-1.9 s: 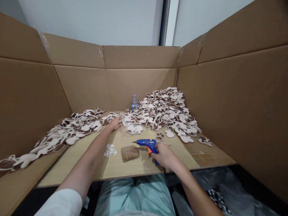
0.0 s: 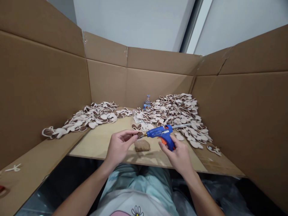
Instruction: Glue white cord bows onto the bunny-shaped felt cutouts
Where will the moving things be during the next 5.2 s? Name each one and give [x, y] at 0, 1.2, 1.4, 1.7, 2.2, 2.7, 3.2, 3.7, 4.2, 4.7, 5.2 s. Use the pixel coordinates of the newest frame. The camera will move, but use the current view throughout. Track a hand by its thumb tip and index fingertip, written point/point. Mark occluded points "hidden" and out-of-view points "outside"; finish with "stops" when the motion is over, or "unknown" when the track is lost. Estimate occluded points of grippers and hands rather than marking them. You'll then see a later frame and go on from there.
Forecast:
blue hot glue gun: [162, 133] [163, 133] [163, 133] [164, 133] [162, 142] [161, 147] stops
brown felt bunny cutout: [138, 131] [137, 131] [137, 131] [137, 131] [132, 127] [126, 125] [124, 124] [123, 124] [123, 124] [124, 124] [130, 125]
left hand: [138, 136]/[138, 133] [137, 136]/[138, 133] [137, 136]/[138, 133] [138, 135]/[138, 133] [133, 131]/[133, 129] [128, 128]/[127, 125] [125, 128]/[125, 124] [124, 127]/[124, 124] [123, 127]/[123, 124] [124, 127]/[124, 125] [131, 135]/[131, 129]
right hand: [160, 142]/[164, 144] [162, 142]/[164, 143] [163, 142]/[165, 144] [164, 141]/[165, 143] [162, 146]/[164, 148] [146, 151]/[145, 150] [130, 142]/[128, 145] [131, 139]/[128, 143] [129, 138]/[126, 139] [130, 137]/[128, 138] [143, 140]/[141, 141]

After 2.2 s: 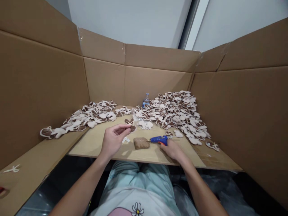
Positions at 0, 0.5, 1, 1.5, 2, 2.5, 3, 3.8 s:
brown felt bunny cutout: [130, 125] [125, 123] [122, 122] [121, 123] [122, 123] [122, 123] [128, 124] [132, 128]
left hand: [131, 130]/[131, 127] [126, 126]/[125, 124] [123, 126]/[123, 123] [122, 126]/[122, 123] [122, 126]/[122, 123] [123, 126]/[123, 123] [130, 133]/[130, 128] [134, 136]/[134, 132]
right hand: [161, 144]/[163, 146] [146, 149]/[144, 148] [129, 140]/[127, 144] [130, 137]/[128, 141] [128, 136]/[125, 138] [129, 135]/[127, 136] [141, 138]/[139, 139] [140, 136]/[139, 138]

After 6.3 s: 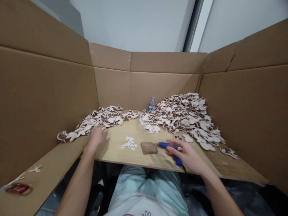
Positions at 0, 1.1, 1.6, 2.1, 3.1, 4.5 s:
blue hot glue gun: [170, 147] [175, 136] [164, 140] [164, 140] [166, 140] [163, 147]
brown felt bunny cutout: hidden [102, 128] [134, 134] [139, 139] [139, 139] [134, 134]
left hand: [107, 131]/[107, 128] [107, 130]/[104, 129] [136, 137]/[137, 135] [139, 142]/[140, 140] [138, 142]/[139, 140] [135, 137]/[136, 135]
right hand: [168, 146]/[164, 140] [175, 144]/[174, 144] [162, 150]/[166, 151] [163, 149]/[166, 152] [166, 149]/[168, 152] [159, 154]/[159, 154]

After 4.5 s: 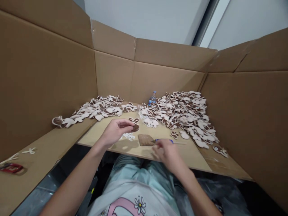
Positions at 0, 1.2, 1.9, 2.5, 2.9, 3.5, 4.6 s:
brown felt bunny cutout: [134, 125] [143, 130] [150, 137] [151, 138] [153, 140] [151, 142] [150, 146]
small white bow decoration: hidden [151, 145] [156, 144] [155, 146] [155, 149] hidden [150, 152]
left hand: [135, 128]/[136, 127] [144, 134]/[144, 131] [154, 147]/[148, 141] [154, 146]/[148, 143] [155, 149]/[148, 145] [156, 154]/[146, 145] [156, 162]/[149, 147]
right hand: [155, 147]/[156, 147] [153, 145]/[153, 145] [158, 146]/[157, 146] [158, 147]/[158, 148] [157, 153]/[162, 142] [163, 145]/[159, 145] [156, 146]/[153, 147]

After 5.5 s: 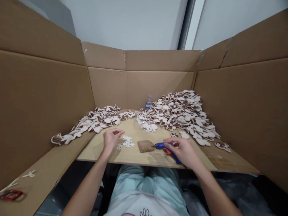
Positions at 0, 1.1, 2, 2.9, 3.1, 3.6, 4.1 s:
blue hot glue gun: [166, 147] [168, 147] [170, 140] [168, 138] [168, 135] [168, 137] [171, 137]
brown felt bunny cutout: hidden hidden [122, 127] [123, 129] [126, 129] [155, 146] [156, 146]
right hand: [164, 144]/[163, 146] [171, 155]/[172, 155] [169, 147]/[172, 150] [169, 146]/[169, 145] [168, 143]/[169, 142] [157, 147]/[161, 148] [158, 149]/[168, 146]

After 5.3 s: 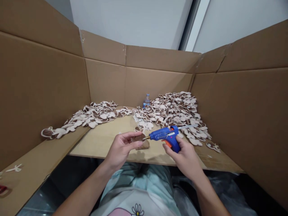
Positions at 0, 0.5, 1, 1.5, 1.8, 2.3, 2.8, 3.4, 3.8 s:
blue hot glue gun: [167, 136] [167, 136] [168, 136] [169, 135] [170, 135] [163, 139] [160, 144] [158, 147] [158, 147]
brown felt bunny cutout: [139, 136] [139, 136] [139, 136] [138, 135] [138, 135] [132, 130] [125, 125] [122, 125] [123, 126]
left hand: [144, 143]/[142, 133] [144, 143]/[142, 133] [144, 143]/[142, 134] [144, 143]/[141, 133] [144, 143]/[141, 132] [137, 136]/[134, 128] [130, 132]/[128, 123] [127, 131]/[125, 122] [127, 131]/[125, 123]
right hand: [165, 144]/[170, 148] [165, 144]/[171, 149] [166, 144]/[172, 151] [167, 144]/[173, 151] [168, 144]/[175, 150] [163, 144]/[166, 146] [160, 145]/[165, 144] [129, 142]/[126, 144] [128, 142]/[125, 143]

